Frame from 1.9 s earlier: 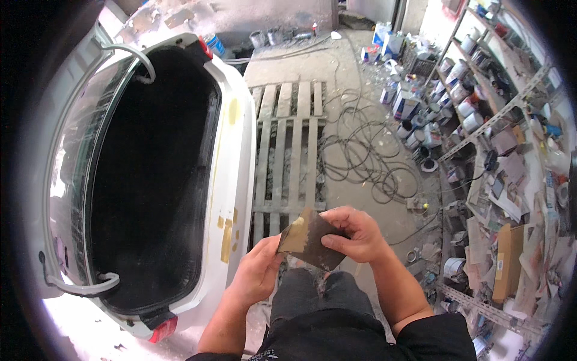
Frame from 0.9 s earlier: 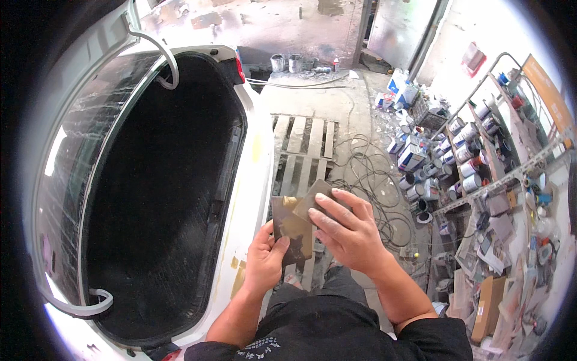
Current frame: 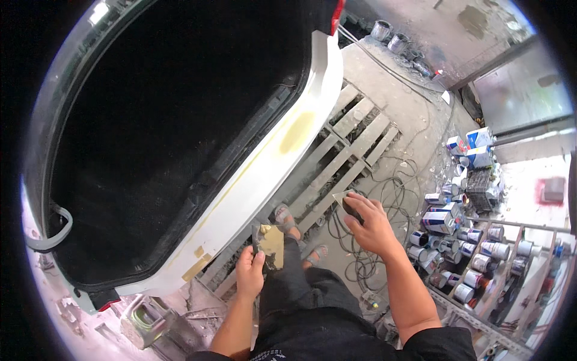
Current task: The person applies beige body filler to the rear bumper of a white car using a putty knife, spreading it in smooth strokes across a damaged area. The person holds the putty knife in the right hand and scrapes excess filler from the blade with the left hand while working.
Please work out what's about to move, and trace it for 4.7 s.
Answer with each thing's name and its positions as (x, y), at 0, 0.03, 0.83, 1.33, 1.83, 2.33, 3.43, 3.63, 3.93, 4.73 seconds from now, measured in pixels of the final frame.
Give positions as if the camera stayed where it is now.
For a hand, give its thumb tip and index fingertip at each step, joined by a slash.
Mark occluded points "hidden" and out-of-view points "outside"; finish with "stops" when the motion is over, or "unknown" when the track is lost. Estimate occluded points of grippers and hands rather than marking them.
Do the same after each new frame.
metal scraper plate loaded with beige filler: (268, 246) (267, 243) (251, 218) (246, 218) (257, 212) (260, 216) stops
flat metal putty knife: (350, 204) (347, 200) (285, 145) (292, 151) (295, 161) (294, 155) (306, 139) (297, 131) (301, 144) (303, 129)
left hand: (260, 252)/(262, 249) (259, 247)/(262, 245) (242, 221)/(243, 223) (236, 222)/(232, 215) (247, 215)/(244, 218) (251, 220)/(248, 223) (250, 223)/(248, 224) unknown
right hand: (349, 221)/(348, 200) (346, 217)/(345, 195) (289, 160)/(276, 149) (296, 168)/(283, 157) (301, 179)/(286, 167) (300, 173)/(285, 162) (312, 156)/(299, 145) (302, 145)/(288, 136) (307, 159)/(294, 149) (303, 145)/(292, 132)

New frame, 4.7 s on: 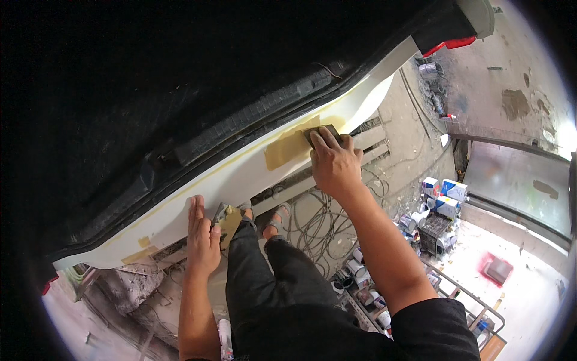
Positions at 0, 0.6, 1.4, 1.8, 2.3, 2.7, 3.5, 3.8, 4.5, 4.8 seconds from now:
metal scraper plate loaded with beige filler: (227, 224) (226, 226) (226, 227) (226, 225) (225, 225) (225, 226) (251, 222) (267, 214) (238, 205) (226, 207)
flat metal putty knife: (324, 137) (331, 126) (342, 127) (289, 160) (301, 141) (301, 165) (307, 193) (304, 201) (345, 142) (344, 124)
left hand: (214, 225)/(209, 225) (214, 225)/(208, 226) (214, 226)/(208, 227) (213, 226)/(208, 226) (213, 226)/(208, 226) (213, 226)/(207, 226) (238, 222)/(238, 228) (258, 212)/(260, 217) (231, 204)/(229, 206) (218, 207)/(215, 209)
right hand: (315, 157)/(308, 134) (325, 145)/(321, 124) (333, 140)/(331, 121) (283, 184)/(280, 159) (297, 163)/(291, 140) (295, 188)/(288, 166) (306, 224)/(304, 196) (300, 236)/(294, 213) (336, 151)/(344, 138) (336, 126)/(344, 122)

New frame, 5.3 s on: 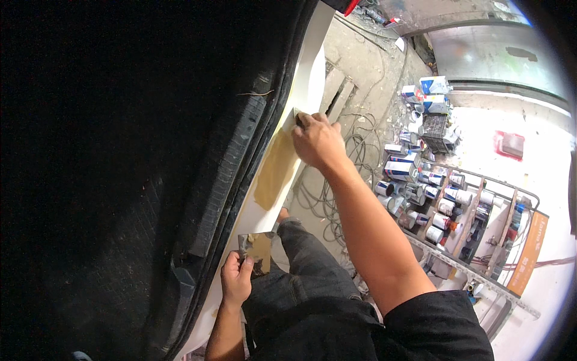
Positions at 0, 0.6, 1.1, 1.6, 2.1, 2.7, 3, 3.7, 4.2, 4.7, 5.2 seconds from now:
metal scraper plate loaded with beige filler: (256, 253) (256, 254) (252, 256) (253, 256) (251, 249) (236, 237) (235, 247) (237, 247) (236, 244) (248, 233) (264, 234)
flat metal putty knife: (302, 119) (292, 136) (301, 125) (306, 124) (289, 174) (311, 151) (305, 115) (285, 182) (287, 172) (309, 202) (307, 210)
left hand: (249, 257)/(249, 259) (250, 258)/(250, 261) (247, 260)/(247, 262) (248, 260)/(247, 260) (246, 254)/(246, 247) (233, 249)/(226, 227) (230, 256)/(223, 236) (233, 254)/(227, 236) (233, 253)/(227, 235) (245, 243)/(239, 229) (268, 245)/(259, 232)
right hand: (298, 129)/(300, 121) (288, 148)/(292, 138) (297, 136)/(299, 124) (301, 134)/(301, 121) (290, 192)/(285, 175) (305, 173)/(304, 149) (299, 129)/(303, 115) (286, 203)/(278, 183) (286, 195)/(282, 174) (316, 224)/(312, 202) (317, 232)/(307, 217)

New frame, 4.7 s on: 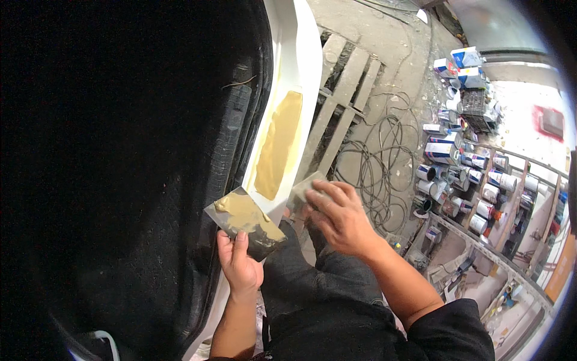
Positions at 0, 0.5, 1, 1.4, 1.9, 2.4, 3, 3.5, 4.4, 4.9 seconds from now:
metal scraper plate loaded with beige filler: (245, 223) (263, 223) (251, 234) (254, 237) (257, 236) (256, 238) (246, 240) stops
flat metal putty knife: (310, 190) (309, 198) (308, 201) (320, 104) (316, 100) (300, 138) (288, 186) (301, 133) (298, 156) (316, 106)
left hand: (241, 233)/(237, 219) (265, 235)/(258, 222) (254, 248)/(246, 236) (251, 243)/(246, 232) (253, 241)/(251, 235) (253, 244)/(249, 233) (241, 244)/(238, 234) (242, 245)/(240, 236) unknown
right hand: (320, 214)/(313, 189) (323, 223)/(308, 206) (321, 223)/(305, 206) (327, 121)/(319, 101) (319, 117)/(315, 102) (301, 154)/(299, 140) (283, 205)/(286, 183) (301, 151)/(300, 136) (299, 185)/(290, 160) (315, 125)/(308, 106)

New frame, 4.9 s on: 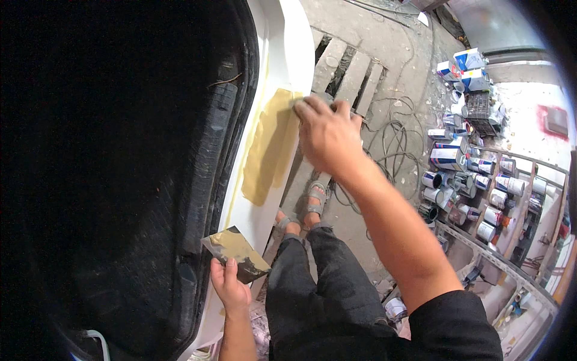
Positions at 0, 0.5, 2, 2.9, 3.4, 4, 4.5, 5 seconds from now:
flat metal putty knife: (308, 105) (283, 173) (294, 145) (295, 117) (280, 198) (278, 192) (279, 176) (289, 172)
left hand: (231, 259)/(228, 248) (232, 258)/(228, 244) (228, 262)/(218, 243) (232, 261)/(224, 245) (228, 257)/(219, 237) stops
right hand: (307, 126)/(300, 106) (284, 202)/(274, 174) (298, 179)/(288, 147) (307, 138)/(293, 122) (284, 227)/(276, 202) (281, 220)/(272, 193) (283, 205)/(274, 178) (294, 201)/(284, 174)

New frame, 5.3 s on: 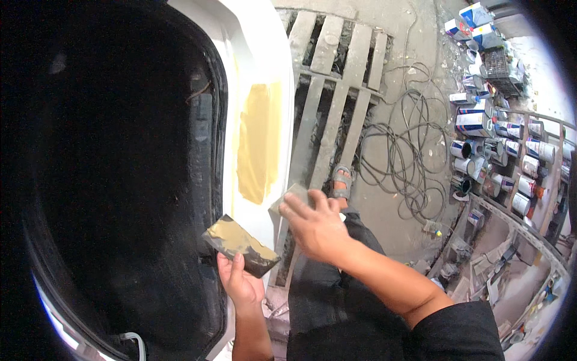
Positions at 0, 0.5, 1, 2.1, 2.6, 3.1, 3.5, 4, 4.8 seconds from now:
metal scraper plate loaded with beige filler: (241, 245) (242, 247) (243, 246) (242, 245) (245, 245) (240, 242) (245, 230) (245, 209) (247, 199)
flat metal putty knife: (291, 201) (282, 94) (286, 83) (290, 133) (293, 158) (291, 198) (315, 209) (336, 140) (294, 82)
left hand: (238, 254)/(230, 235) (241, 255)/(232, 240) (241, 254)/(233, 239) (241, 253)/(233, 239) (245, 252)/(235, 236) (240, 253)/(228, 233) (248, 244)/(233, 225) (246, 223)/(232, 204) (242, 206)/(236, 188)
right hand: (300, 230)/(285, 205) (290, 120)/(274, 98) (294, 115)/(277, 94) (306, 155)/(282, 141) (305, 184)/(285, 165) (296, 227)/(283, 203) (324, 243)/(312, 220) (340, 166)/(331, 142) (304, 93)/(292, 81)

